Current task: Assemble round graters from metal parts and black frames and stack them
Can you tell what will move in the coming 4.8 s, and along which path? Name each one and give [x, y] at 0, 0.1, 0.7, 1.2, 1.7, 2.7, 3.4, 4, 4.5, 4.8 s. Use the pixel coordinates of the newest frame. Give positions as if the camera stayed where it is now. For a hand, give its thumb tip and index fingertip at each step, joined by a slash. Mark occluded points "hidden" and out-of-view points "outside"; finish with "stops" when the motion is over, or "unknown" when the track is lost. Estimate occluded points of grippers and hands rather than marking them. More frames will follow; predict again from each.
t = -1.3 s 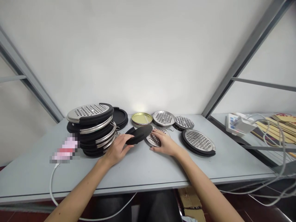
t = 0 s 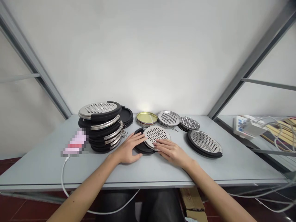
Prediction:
black round plastic frame: [145, 142] [146, 142] [149, 142] [149, 142] [149, 141] [149, 136] [149, 141] [150, 141] [151, 141] [154, 144]
perforated steel grater disc: [156, 136] [156, 137] [152, 139] [151, 139] [151, 139] [151, 132] [151, 138] [151, 138] [152, 139] [155, 141]
left hand: [140, 155]/[148, 138] [141, 155]/[149, 140] [143, 153]/[146, 137] [144, 154]/[141, 131] [142, 150]/[140, 131] [142, 141]/[144, 134] [142, 149]/[145, 138] [143, 151]/[142, 133] [143, 152]/[143, 137] [143, 149]/[145, 140]
right hand: [161, 152]/[153, 149] [161, 153]/[155, 147] [163, 142]/[162, 134] [162, 134]/[160, 129] [161, 149]/[157, 128] [165, 140]/[160, 127] [166, 142]/[159, 134] [160, 151]/[156, 131] [158, 143]/[156, 131] [161, 139]/[158, 131]

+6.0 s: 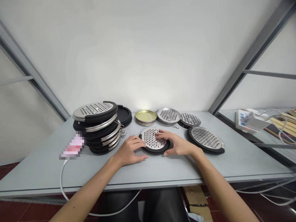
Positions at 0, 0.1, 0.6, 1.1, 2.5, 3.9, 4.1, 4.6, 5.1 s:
black round plastic frame: [154, 141] [153, 140] [151, 141] [156, 140] [208, 138] [205, 138] stops
perforated steel grater disc: [154, 138] [152, 137] [150, 137] [154, 136] [206, 134] [202, 134] stops
left hand: [148, 157]/[148, 148] [148, 159]/[149, 150] [140, 141]/[144, 136] [139, 143]/[144, 137] [137, 140]/[139, 140] [137, 140]/[140, 141] [137, 141]/[140, 141] [137, 141]/[141, 142] [143, 139]/[145, 140]
right hand: [164, 156]/[156, 138] [167, 148]/[159, 137] [152, 160]/[147, 137] [144, 156]/[145, 137] [223, 151]/[217, 144] [219, 139]/[217, 132] [207, 139]/[204, 131] [158, 122]/[156, 117] [152, 122]/[148, 122]

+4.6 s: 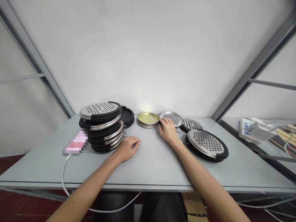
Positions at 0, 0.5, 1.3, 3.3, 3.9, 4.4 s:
gold round metal tray: [148, 118] [149, 118] [148, 113] [151, 139] [151, 139] [151, 143]
thin toothed metal insert: [192, 124] [192, 124] [192, 124] [192, 120] [157, 123] [155, 134]
left hand: [139, 142]/[142, 144] [144, 141]/[146, 142] [141, 136]/[145, 132] [147, 148]/[148, 137] [143, 142]/[142, 128] [141, 140]/[145, 133]
right hand: [161, 125]/[158, 120] [154, 125]/[150, 124] [155, 119]/[151, 118] [187, 122]/[195, 113] [156, 131]/[157, 114] [155, 146]/[153, 126]

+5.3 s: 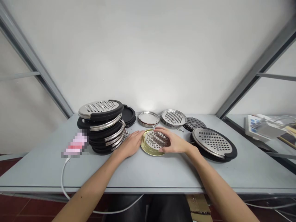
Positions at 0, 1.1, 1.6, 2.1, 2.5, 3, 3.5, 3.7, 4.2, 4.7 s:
left hand: [141, 139]/[147, 132] [146, 141]/[150, 139] stops
right hand: [160, 151]/[154, 130] [164, 149]/[161, 135] [164, 146]/[161, 139] [163, 146]/[160, 138] [162, 147]/[160, 135] [157, 152]/[155, 137] [157, 150]/[147, 146] [159, 151]/[147, 147] [163, 144]/[157, 140] [165, 143]/[163, 143]

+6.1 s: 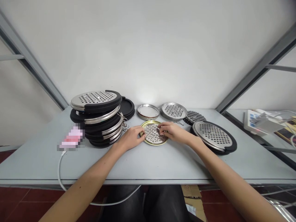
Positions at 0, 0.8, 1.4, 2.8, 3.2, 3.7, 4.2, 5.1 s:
left hand: [145, 135]/[146, 135] [146, 135]/[148, 135] [145, 135]/[147, 136] [149, 147]/[145, 139] [150, 148]/[145, 139] [150, 148]/[146, 139] [149, 144]/[147, 135] [150, 143]/[149, 126]
right hand: [162, 133]/[160, 136] [161, 133]/[160, 137] [162, 133]/[161, 136] [163, 136]/[162, 131] [162, 136]/[161, 131] [165, 133]/[161, 130] [163, 132]/[160, 133] [166, 133]/[165, 138]

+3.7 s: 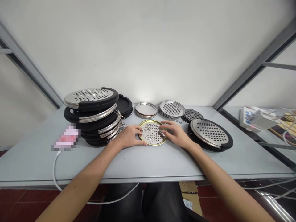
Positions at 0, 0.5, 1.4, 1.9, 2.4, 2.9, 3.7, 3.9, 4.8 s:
left hand: [147, 146]/[144, 137] [147, 142]/[145, 133] [148, 141]/[146, 125] [148, 141]/[146, 133] [147, 140]/[147, 132] [147, 141]/[147, 133] [148, 141]/[147, 135] [147, 141]/[147, 134] [147, 141]/[150, 139]
right hand: [163, 131]/[159, 128] [161, 130]/[158, 131] [164, 131]/[163, 136] [163, 132]/[161, 136] [164, 131]/[162, 135] [164, 130]/[162, 133] [164, 131]/[162, 134] [165, 131]/[162, 134] [164, 127]/[160, 124]

